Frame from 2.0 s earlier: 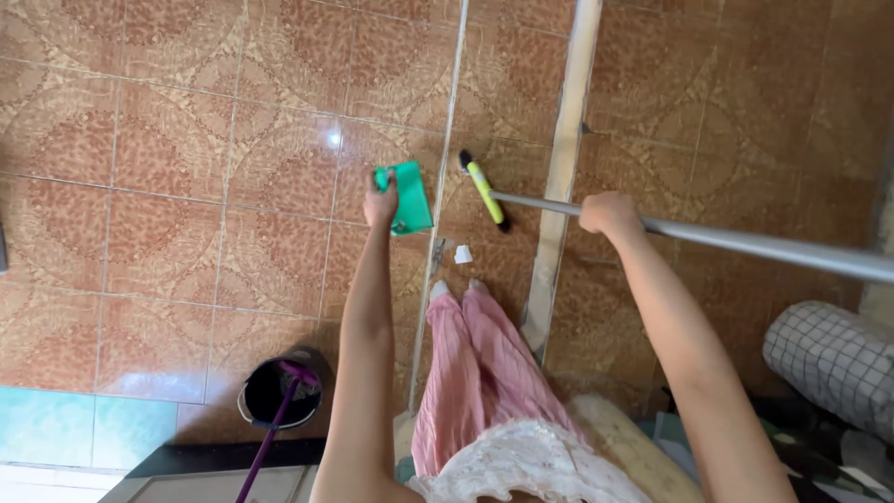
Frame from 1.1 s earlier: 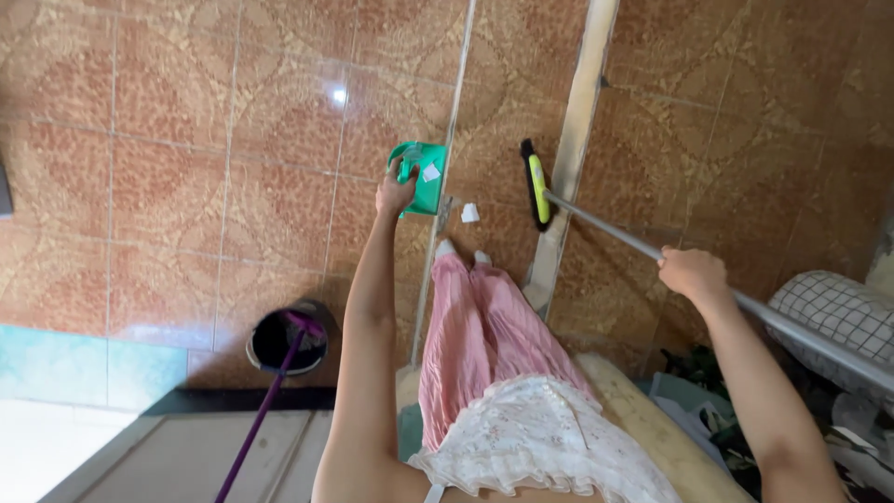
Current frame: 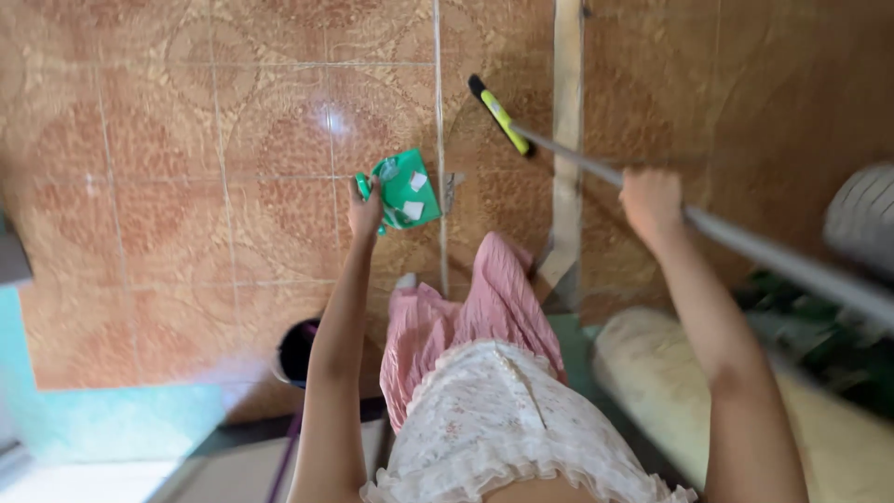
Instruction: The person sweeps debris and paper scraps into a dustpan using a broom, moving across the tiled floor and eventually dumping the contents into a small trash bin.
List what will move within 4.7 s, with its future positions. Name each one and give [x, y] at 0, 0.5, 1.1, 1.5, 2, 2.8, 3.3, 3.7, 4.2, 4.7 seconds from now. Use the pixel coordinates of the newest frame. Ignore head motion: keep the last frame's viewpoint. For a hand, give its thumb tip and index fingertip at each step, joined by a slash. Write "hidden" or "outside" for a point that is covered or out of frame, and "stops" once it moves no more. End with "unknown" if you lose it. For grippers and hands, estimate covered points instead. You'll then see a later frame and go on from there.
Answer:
broom with yellow-green head and metal handle: [601, 170] [527, 187] [545, 309] [526, 351] [534, 349] [496, 253] [499, 61] outside outside outside
green long-handled dustpan: [404, 190] [382, 213] [392, 284] [388, 309] [380, 309] [343, 252] [280, 135] [220, 70] [197, 37] [183, 24]
white paper scrap: [418, 182] [405, 199] [417, 266] [411, 290] [407, 290] [376, 230] [315, 121] [263, 76] [241, 59] [234, 48]
white paper scrap: [413, 210] [401, 225] [408, 289] [405, 311] [401, 311] [380, 255] [326, 149] [278, 101] [257, 85] [253, 74]
left hand: [377, 176]/[350, 173] [351, 225]/[345, 223] [366, 280]/[363, 278] [376, 314]/[369, 307] [365, 310]/[349, 299] [304, 246]/[302, 244] [230, 159]/[228, 162] [180, 80]/[184, 92] [156, 11]/[152, 38] [136, 13]/[135, 38]
right hand: [622, 194]/[633, 185] [547, 214]/[548, 201] [563, 339]/[566, 332] [545, 372]/[544, 355] [549, 375]/[554, 356] [511, 267]/[524, 266] [517, 70]/[535, 73] outside outside outside

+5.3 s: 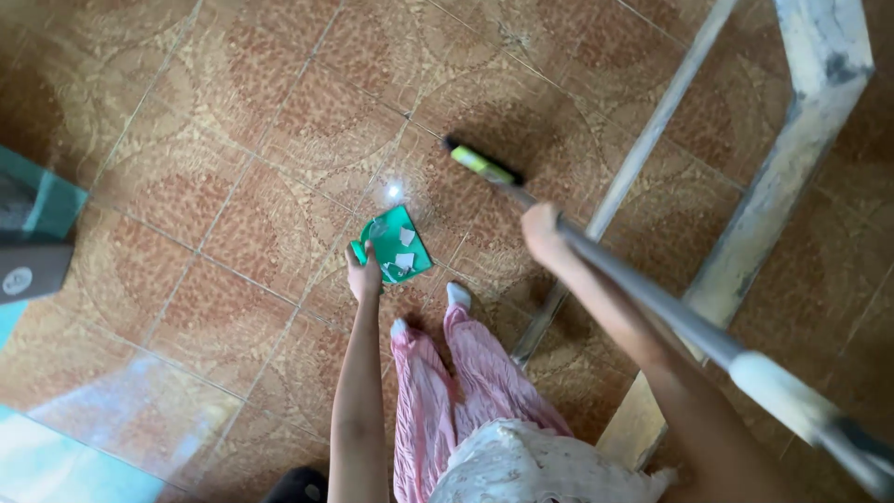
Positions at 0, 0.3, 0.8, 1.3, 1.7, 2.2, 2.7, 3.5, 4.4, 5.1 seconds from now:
broom with yellow-green head and metal handle: [520, 197] [524, 239] [537, 199] [601, 201] [525, 460] outside [444, 407] [396, 492] [390, 417] [510, 302]
green long-handled dustpan: [394, 246] [396, 244] [403, 173] [421, 102] [490, 203] [492, 361] [528, 366] [542, 324] [578, 312] [591, 268]
white paper scrap: [407, 236] [408, 234] [420, 170] [438, 94] [507, 213] [491, 374] [528, 376] [538, 339] [578, 312] [594, 264]
white paper scrap: [405, 260] [405, 258] [408, 192] [432, 120] [485, 224] [475, 359] [514, 359] [523, 325] [561, 310] [577, 264]
left hand: [370, 241]/[349, 242] [371, 222]/[346, 219] [365, 150]/[352, 147] [378, 86]/[370, 95] [481, 121]/[468, 127] [536, 363]/[545, 345] [572, 380]/[578, 360] [596, 310]/[600, 290] [626, 302]/[630, 287] [640, 274]/[643, 258]
right hand: [538, 220]/[542, 222] [549, 252]/[553, 255] [543, 209]/[550, 220] [605, 203]/[607, 214] [522, 482]/[518, 493] outside [420, 414]/[418, 420] [375, 491]/[365, 494] [375, 422]/[360, 415] [482, 302]/[480, 304]

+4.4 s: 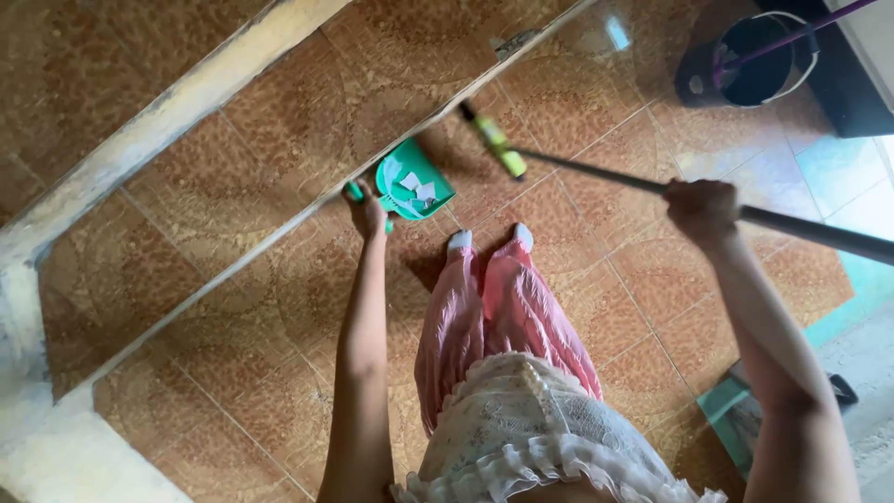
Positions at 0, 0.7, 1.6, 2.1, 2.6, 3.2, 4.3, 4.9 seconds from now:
broom with yellow-green head and metal handle: [645, 184] [471, 220] [587, 219] [524, 292] [401, 292] [451, 380] [513, 339] [676, 403]
green long-handled dustpan: [409, 182] [376, 217] [370, 258] [331, 311] [292, 295] [288, 277] [480, 220] [546, 195]
white paper scrap: [409, 182] [372, 219] [370, 258] [332, 311] [287, 295] [286, 275] hidden hidden
white paper scrap: [426, 191] [389, 227] [386, 264] [349, 318] [301, 305] [289, 290] [475, 229] [527, 191]
left hand: [359, 177]/[343, 181] [333, 196]/[316, 201] [305, 262]/[288, 263] [264, 295]/[251, 290] [258, 259]/[255, 253] [253, 256]/[257, 250] [491, 192]/[480, 187] [557, 150]/[539, 143]
right hand: [664, 191]/[672, 206] [499, 235]/[501, 233] [608, 236]/[615, 242] [541, 296]/[545, 292] [402, 315]/[406, 303] [462, 403]/[467, 390] [520, 363]/[518, 362] [674, 423]/[667, 424]

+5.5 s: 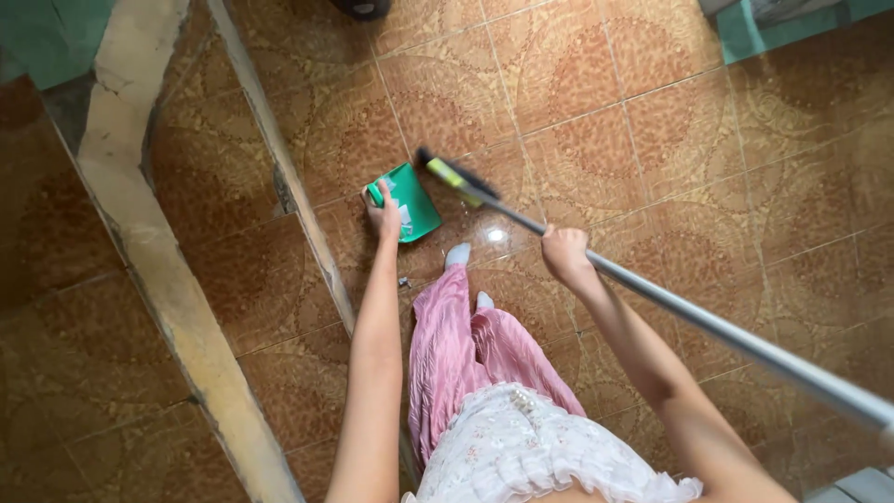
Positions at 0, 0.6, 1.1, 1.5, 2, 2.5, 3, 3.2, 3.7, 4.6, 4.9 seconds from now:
broom with yellow-green head and metal handle: [531, 224] [585, 218] [500, 294] [458, 413] [593, 480] [716, 452] [646, 363] [650, 359] [795, 291] [889, 84] outside
green long-handled dustpan: [405, 204] [396, 265] [385, 404] [383, 430] [399, 423] [490, 344] [552, 300] [553, 301] [587, 243] outside outside
white paper scrap: [405, 217] [404, 271] [391, 409] [389, 437] [401, 430] [488, 350] [546, 306] [547, 305] [590, 251] outside outside
left hand: [380, 178]/[372, 179] [337, 297]/[342, 294] [342, 459]/[349, 446] [345, 439]/[349, 430] [360, 425]/[360, 412] [467, 339]/[451, 321] [554, 277]/[532, 262] [552, 272]/[529, 259] [537, 206]/[520, 211] outside outside
right hand: [551, 237]/[554, 237] [613, 231]/[617, 231] [523, 299]/[529, 297] [486, 437]/[491, 429] [608, 498]/[608, 480] [727, 480]/[726, 474] [656, 391]/[661, 384] [668, 372]/[667, 374] [810, 310]/[808, 302] outside outside

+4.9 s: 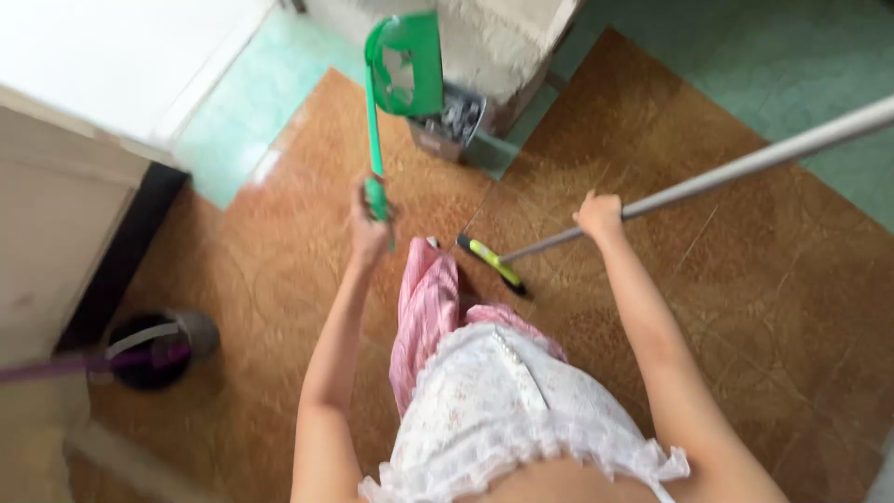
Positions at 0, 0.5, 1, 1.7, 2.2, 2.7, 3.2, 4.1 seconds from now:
broom with yellow-green head and metal handle: [566, 235] [560, 229] [560, 220] [567, 225] [569, 214] [509, 155] [477, 96] [347, 61]
green long-handled dustpan: [398, 73] [433, 65] [435, 49] [438, 59] [408, 26] [312, 80] [279, 146] [239, 198]
white paper scrap: [402, 78] [436, 75] hidden hidden hidden hidden hidden hidden
left hand: [397, 208]/[380, 184] [405, 233]/[416, 205] [416, 256]/[414, 200] [407, 220]/[395, 213] [377, 213]/[371, 204] [299, 163]/[304, 177] [235, 157]/[262, 173] [173, 182]/[189, 200]
right hand: [572, 219]/[594, 192] [569, 208]/[593, 195] [569, 203]/[593, 196] [579, 209]/[601, 200] [581, 217]/[593, 210] [522, 158]/[532, 155] [492, 95]/[505, 92] [360, 35]/[355, 30]

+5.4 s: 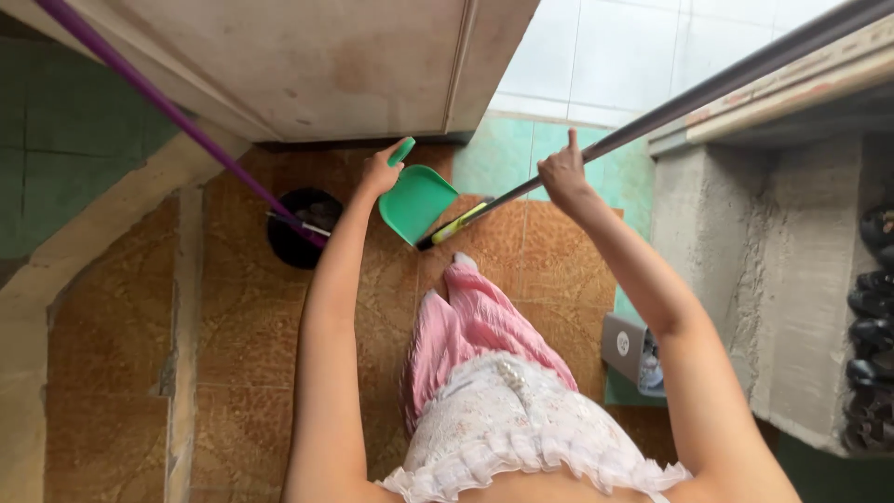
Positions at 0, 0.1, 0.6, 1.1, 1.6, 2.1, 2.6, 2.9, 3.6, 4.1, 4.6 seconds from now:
broom with yellow-green head and metal handle: [528, 186] [524, 190] [485, 183] [590, 211] [664, 247] [660, 220] [724, 162] [717, 136] [755, 122] [741, 113] [741, 113]
green long-handled dustpan: [415, 200] [424, 199] [423, 170] [473, 171] [591, 168] [654, 141] [653, 137] [654, 130] stops
left hand: [404, 164]/[405, 135] [405, 149]/[409, 130] [417, 121]/[433, 102] [517, 119]/[527, 110] [670, 104]/[681, 104] [748, 81]/[764, 84] [760, 75]/[774, 83] [754, 69]/[777, 79] [871, 35]/outside outside [707, 118]/[721, 74]
right hand: [555, 178]/[556, 180] [548, 174]/[553, 177] [506, 159]/[511, 163] [646, 191]/[644, 199] [764, 236]/[760, 240] [775, 192]/[767, 198] [815, 94]/[816, 107] [858, 64]/[872, 56] [892, 51]/outside outside [765, 158]/[796, 125]

